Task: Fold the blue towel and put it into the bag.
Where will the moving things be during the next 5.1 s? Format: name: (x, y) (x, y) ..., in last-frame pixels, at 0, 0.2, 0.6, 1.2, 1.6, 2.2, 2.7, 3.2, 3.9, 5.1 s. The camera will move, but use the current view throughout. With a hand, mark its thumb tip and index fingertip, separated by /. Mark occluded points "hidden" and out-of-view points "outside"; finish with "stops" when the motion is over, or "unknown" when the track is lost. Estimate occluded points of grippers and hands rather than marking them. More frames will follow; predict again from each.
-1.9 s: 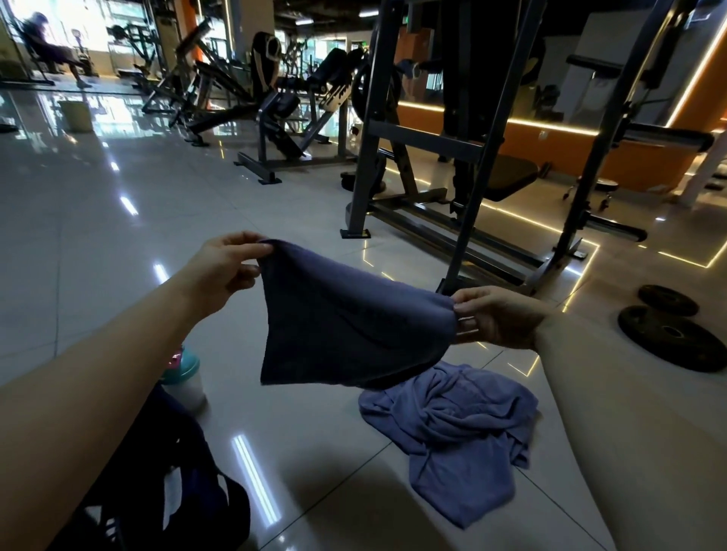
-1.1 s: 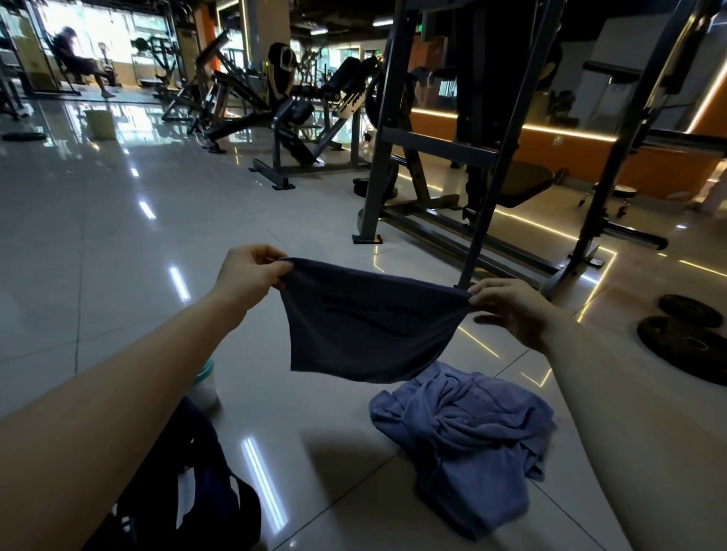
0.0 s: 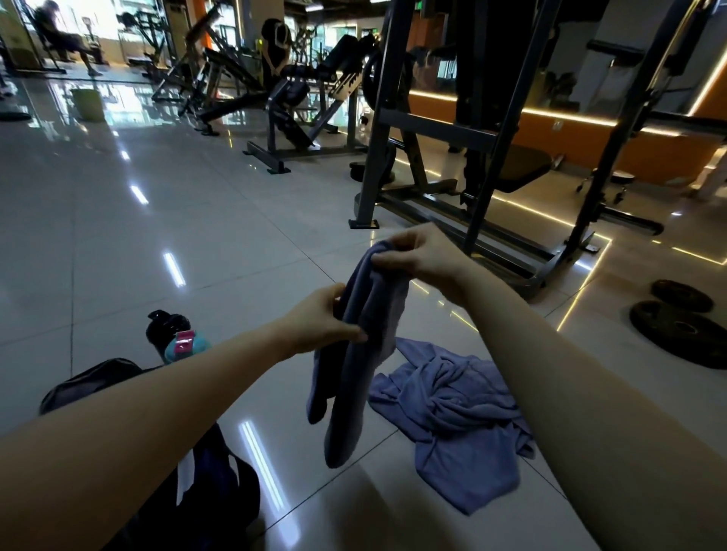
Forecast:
blue towel: (361, 341) (383, 337) (387, 312) (395, 332) (409, 341) (393, 341) (374, 329) (384, 334) (369, 363) (378, 365)
left hand: (364, 340)/(364, 304) (321, 336)/(326, 329) (305, 298)/(300, 305) (282, 263)/(299, 261) (294, 248)/(315, 242) (360, 271)/(361, 249) (371, 256)/(379, 250) (370, 257)/(387, 253) (359, 302)/(368, 305) (317, 306)/(324, 305)
right hand: (378, 258)/(373, 258) (431, 239)/(425, 237) (456, 290)/(451, 287) (497, 262)/(481, 257) (446, 284)/(429, 286) (407, 262)/(396, 258) (402, 247)/(393, 245) (402, 248)/(395, 244) (404, 275)/(390, 272) (440, 293)/(428, 288)

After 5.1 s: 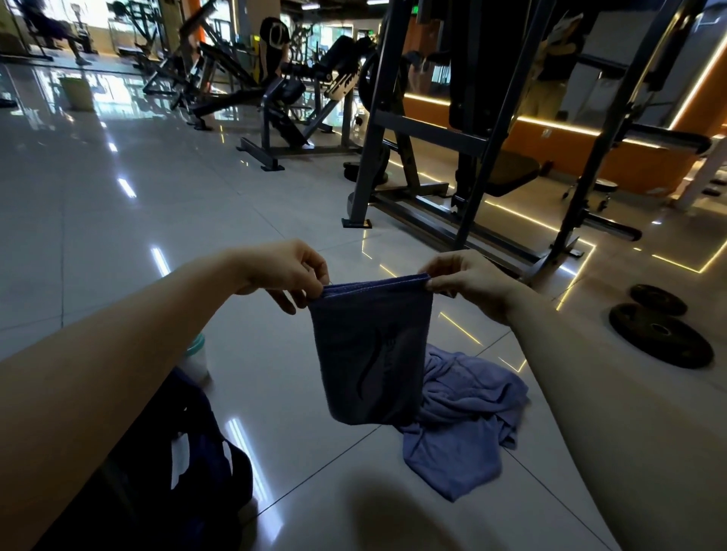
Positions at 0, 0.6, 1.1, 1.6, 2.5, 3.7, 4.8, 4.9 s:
blue towel: (371, 352) (371, 354) (352, 362) (331, 479) (330, 543) (326, 547) (330, 532) (332, 539)
left hand: (316, 296)/(322, 295) (334, 309)/(335, 296) (311, 314)/(318, 315) (286, 518)/(287, 514) (285, 504)/(285, 504) (312, 525)/(308, 493) outside outside
right hand: (431, 286)/(420, 282) (426, 295)/(421, 287) (404, 324)/(401, 316) (384, 527)/(376, 519) (373, 507)/(366, 501) (346, 527)/(340, 497) outside outside

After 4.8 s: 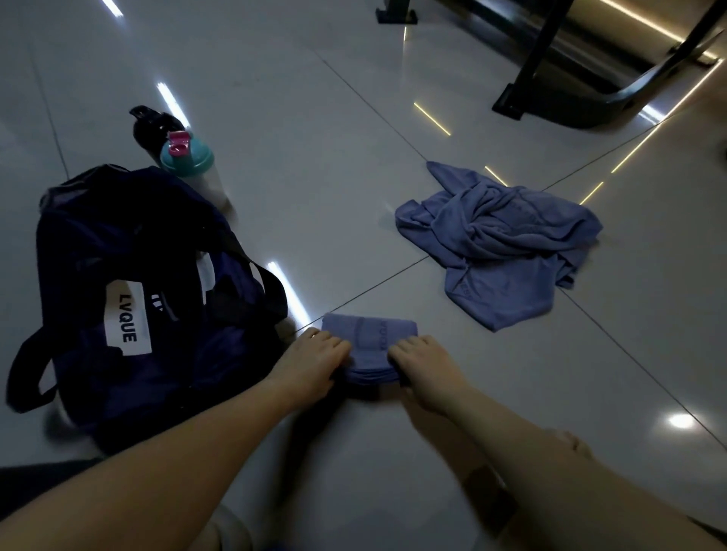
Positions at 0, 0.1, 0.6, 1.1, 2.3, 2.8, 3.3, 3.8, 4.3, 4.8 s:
blue towel: (368, 350) (370, 355) (372, 345) (369, 341) (377, 337) (356, 273) (201, 238) (180, 268) (177, 281) (221, 265)
navy duffel bag: (153, 301) (153, 301) (153, 301) (153, 301) (153, 301) (153, 301) (153, 301) (153, 301) (153, 301) (168, 312)
left hand: (326, 381)/(336, 364) (327, 379)/(334, 367) (337, 338)/(328, 338) (333, 316)/(325, 325) (351, 342)/(367, 327) (303, 258)/(305, 257) (120, 211)/(128, 239) (123, 267)/(133, 273) (127, 265)/(138, 255) (196, 351)/(152, 353)
right hand: (413, 389)/(402, 369) (416, 396)/(406, 379) (402, 347)/(414, 351) (401, 323)/(409, 331) (401, 342)/(388, 333) (395, 273)/(385, 270) (266, 189)/(271, 209) (241, 241)/(231, 246) (170, 298)/(173, 284) (210, 279)/(216, 266)

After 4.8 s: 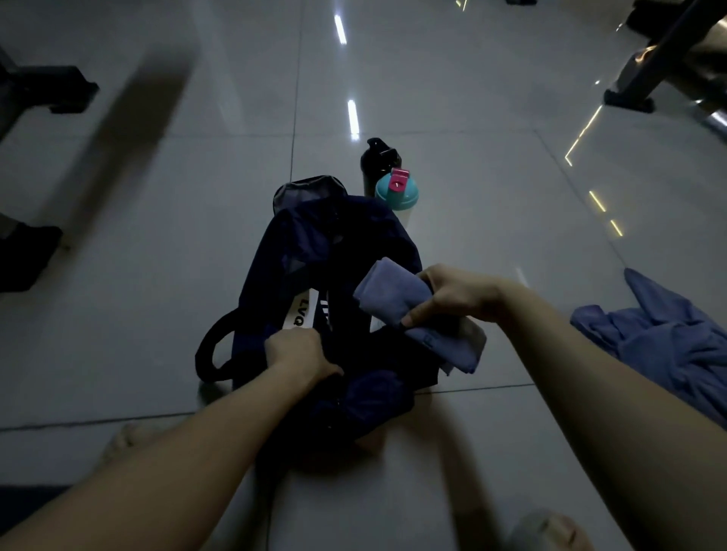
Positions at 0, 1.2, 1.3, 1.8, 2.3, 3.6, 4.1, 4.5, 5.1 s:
blue towel: (415, 315) (279, 366) (277, 365) (271, 366) (280, 362) (304, 373) (273, 373) (263, 365) (251, 377)
navy duffel bag: (335, 324) (318, 321) (316, 321) (322, 322) (317, 321) (328, 312) stops
left hand: (344, 371)/(309, 354) (228, 381)/(240, 383) (225, 378)/(231, 390) (229, 380)/(230, 393) (229, 376)/(203, 400) (264, 370)/(284, 332) (252, 373)/(234, 365) (243, 361)/(239, 323) (240, 367)/(231, 330)
right hand: (404, 325)/(407, 311) (282, 386)/(275, 368) (279, 382)/(277, 356) (271, 379)/(268, 367) (265, 393)/(264, 368) (286, 431)/(312, 369) (274, 403)/(288, 353) (273, 374)/(277, 347) (265, 380)/(266, 373)

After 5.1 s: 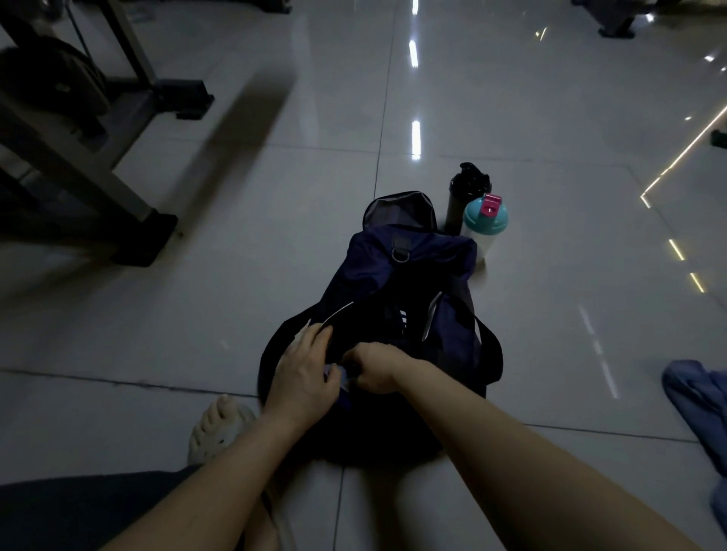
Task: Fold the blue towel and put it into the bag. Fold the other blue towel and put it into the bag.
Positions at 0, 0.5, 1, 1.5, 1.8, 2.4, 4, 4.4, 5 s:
blue towel: (337, 375) (363, 385) hidden hidden hidden hidden hidden (454, 420) (454, 420)
blue towel: (702, 403) (702, 403) (702, 403) (702, 403) outside outside outside outside outside
navy duffel bag: (392, 327) (399, 328) (535, 389) stops
left hand: (334, 364)/(325, 328) (352, 376)/(331, 330) (515, 345)/(512, 309) outside outside outside (683, 113)/(667, 121) unknown
right hand: (349, 379)/(347, 373) (374, 418)/(384, 370) (617, 351)/(612, 344) outside outside outside outside outside outside

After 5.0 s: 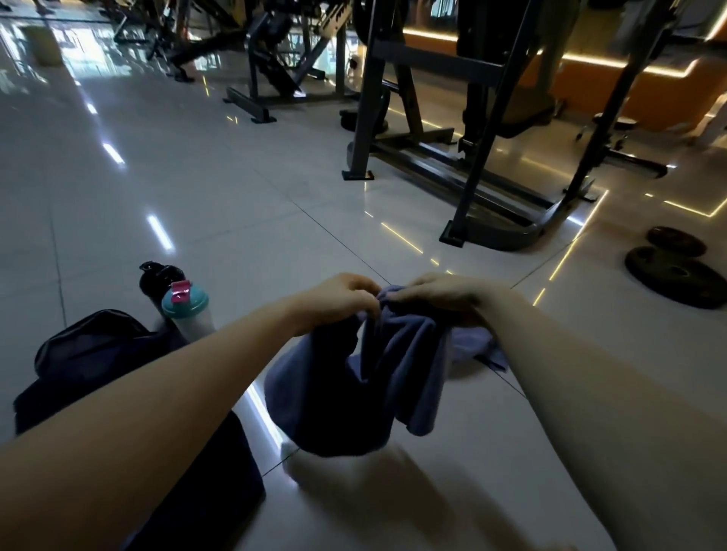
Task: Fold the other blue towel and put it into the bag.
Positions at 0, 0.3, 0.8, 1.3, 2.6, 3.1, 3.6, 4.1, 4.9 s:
blue towel: (358, 375) (383, 379) (371, 374) (360, 374) (374, 387) (377, 386) (372, 377) (407, 366) (393, 364)
left hand: (377, 315)/(383, 310) (373, 308)/(365, 313) (328, 320)/(322, 324) (312, 315)/(303, 322) (361, 284)/(365, 287) (369, 288)/(378, 290) (380, 299)/(375, 280) (390, 291)/(399, 304) (412, 298)/(404, 273)
right hand: (392, 300)/(396, 314) (392, 326)/(401, 329) (434, 338)/(451, 336) (448, 321)/(453, 328) (381, 294)/(386, 302) (379, 294)/(387, 296) (398, 277)/(405, 278) (429, 253)/(430, 253) (443, 257)/(443, 259)

